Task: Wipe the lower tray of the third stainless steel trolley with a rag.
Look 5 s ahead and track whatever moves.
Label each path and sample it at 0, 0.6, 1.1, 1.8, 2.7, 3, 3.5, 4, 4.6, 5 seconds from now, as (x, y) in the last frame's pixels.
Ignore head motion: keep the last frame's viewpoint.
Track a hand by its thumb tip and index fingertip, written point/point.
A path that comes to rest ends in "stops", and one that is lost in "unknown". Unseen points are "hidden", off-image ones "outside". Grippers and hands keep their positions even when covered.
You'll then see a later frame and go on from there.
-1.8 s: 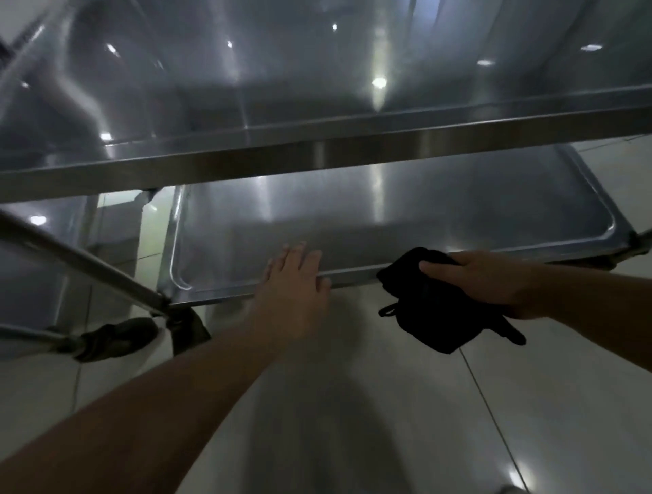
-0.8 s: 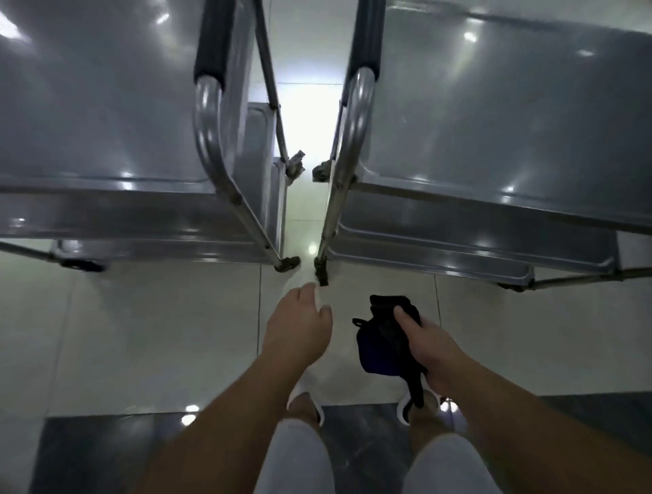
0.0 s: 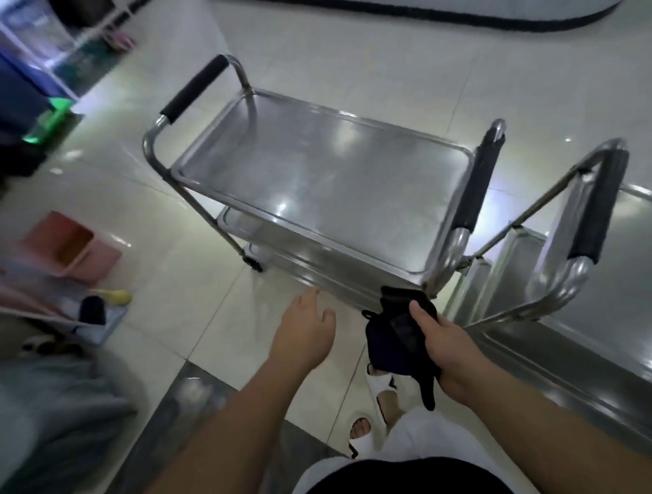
dark purple rag: (399, 336) (270, 228) (207, 204) (211, 155) (186, 161) (193, 154) (260, 96) (200, 155) (288, 104) (311, 113)
left hand: (327, 305)/(314, 284) (200, 245)/(187, 239) (142, 201)/(140, 195) (145, 123)/(149, 116) (177, 99)/(178, 87) (178, 100)/(179, 87) (181, 100)/(181, 84) (179, 96)/(181, 84) (184, 102)/(182, 86) (180, 97)/(182, 86)
right hand: (409, 301)/(401, 312) (266, 194)/(268, 211) (209, 174)/(212, 189) (219, 131)/(220, 145) (162, 163)/(179, 155) (167, 155)/(178, 146) (243, 84)/(259, 79) (172, 161)/(177, 144) (272, 94)/(288, 89) (294, 106)/(315, 101)

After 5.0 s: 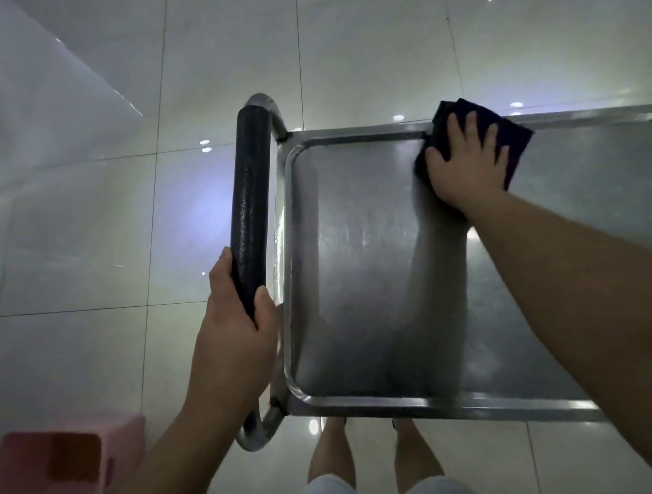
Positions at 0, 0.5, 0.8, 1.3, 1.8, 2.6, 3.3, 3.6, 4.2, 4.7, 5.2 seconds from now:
dark purple rag: (472, 151) (455, 195) (531, 207) (475, 287) (410, 354) (490, 365) (581, 302) (552, 157) (535, 377) (493, 138) (453, 379)
right hand: (430, 151)/(454, 120) (417, 202)/(429, 167) (486, 203)/(506, 173) (433, 302)/(439, 257) (368, 376)/(375, 324) (440, 372)/(456, 323) (534, 308)/(544, 267) (512, 160)/(521, 128) (499, 414)/(487, 359) (458, 138)/(472, 106) (430, 439)/(409, 383)

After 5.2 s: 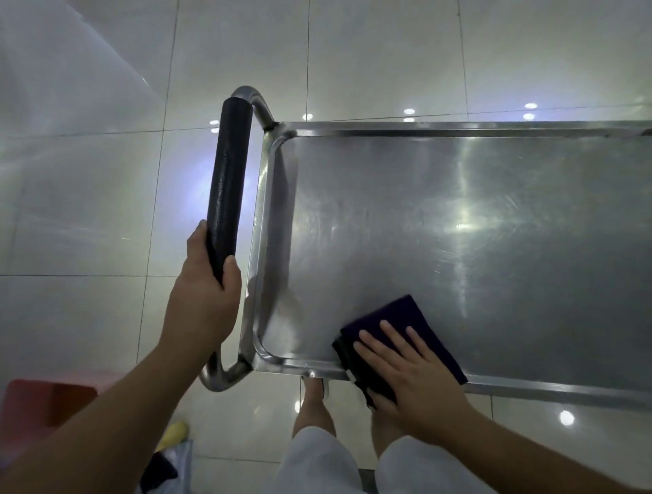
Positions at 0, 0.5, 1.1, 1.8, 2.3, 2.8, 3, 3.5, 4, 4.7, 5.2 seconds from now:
dark purple rag: (397, 350) (392, 146) (314, 321) (284, 276) (304, 212) (297, 321) (315, 347) (498, 361) (499, 363) (498, 361) outside
left hand: (229, 258)/(207, 224) (231, 256)/(209, 223) (232, 258)/(207, 222) (233, 257)/(207, 222) (232, 258)/(205, 223) (230, 257)/(203, 223) (228, 258)/(201, 225) (229, 260)/(203, 228) (300, 290)/(300, 245) (464, 251)/(456, 214) (467, 251)/(454, 216)
right hand: (370, 398)/(359, 351) (362, 142)/(373, 113) (299, 353)/(280, 323) (248, 304)/(237, 275) (274, 227)/(270, 196) (264, 356)/(261, 315) (290, 386)/(281, 348) (460, 364)/(470, 324) (458, 364)/(472, 323) (462, 372)/(468, 328) outside

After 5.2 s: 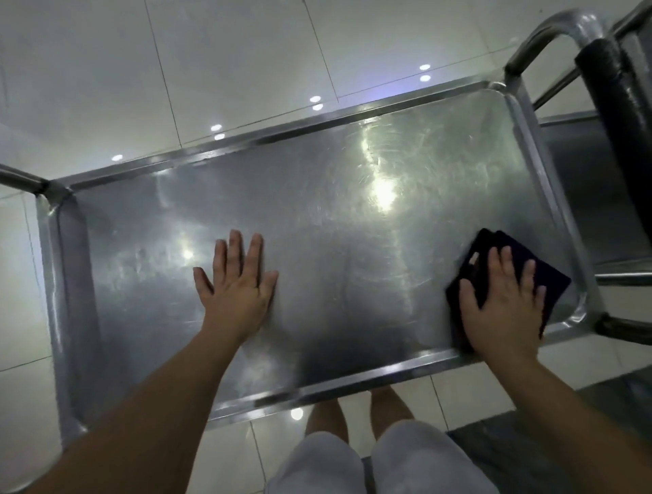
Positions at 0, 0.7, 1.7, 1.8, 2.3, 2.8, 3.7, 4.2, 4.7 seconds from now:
dark purple rag: (504, 287) (559, 255) (525, 177) (444, 171) (434, 150) (294, 152) (490, 151) (549, 311) (462, 98)
right hand: (468, 281)/(495, 254) (529, 253)/(554, 222) (479, 163)/(512, 141) (405, 174)/(428, 142) (396, 153)/(416, 120) (263, 175)/(264, 132) (456, 156)/(471, 122) (517, 328)/(520, 287) (425, 92)/(443, 61)

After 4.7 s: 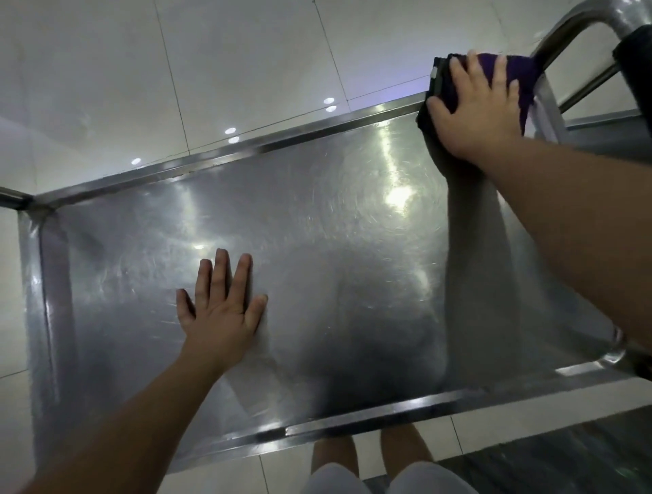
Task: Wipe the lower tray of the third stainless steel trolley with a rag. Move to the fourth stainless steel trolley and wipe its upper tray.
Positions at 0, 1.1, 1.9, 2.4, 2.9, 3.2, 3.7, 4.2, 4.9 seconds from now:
dark purple rag: (477, 103) (390, 127) (319, 249) (295, 238) (344, 416) (345, 426) outside outside outside
left hand: (258, 294)/(242, 256) (260, 295)/(244, 255) (260, 293)/(240, 255) (258, 292)/(236, 255) (248, 292)/(237, 256) (250, 288)/(243, 254) (271, 454)/(265, 403) outside outside
right hand: (433, 97)/(455, 62) (343, 127)/(364, 92) (284, 258)/(287, 221) (262, 247)/(268, 206) (344, 473)/(309, 412) (342, 468)/(307, 425) outside outside outside

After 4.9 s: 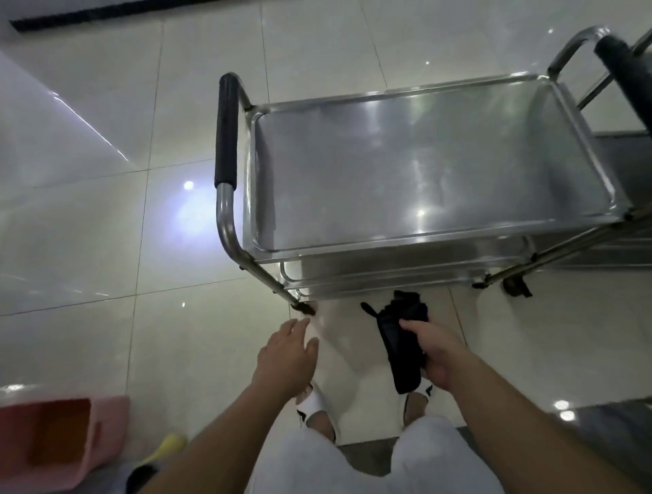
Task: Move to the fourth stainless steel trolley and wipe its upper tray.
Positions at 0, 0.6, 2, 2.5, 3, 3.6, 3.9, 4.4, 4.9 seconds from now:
dark purple rag: (403, 339) (370, 324) (293, 281) (292, 234) (299, 277) (318, 230) (293, 250) (408, 228) (317, 264)
left hand: (312, 335)/(305, 315) (304, 333)/(294, 319) (272, 281)/(272, 280) (274, 280)/(272, 277) stops
right hand: (397, 324)/(398, 322) (365, 312)/(361, 303) (288, 288)/(281, 285) (280, 233)/(277, 225) (289, 285)/(278, 271) (304, 233)/(307, 216) (281, 253)/(276, 238) (394, 225)/(404, 211) (305, 268)/(301, 251)

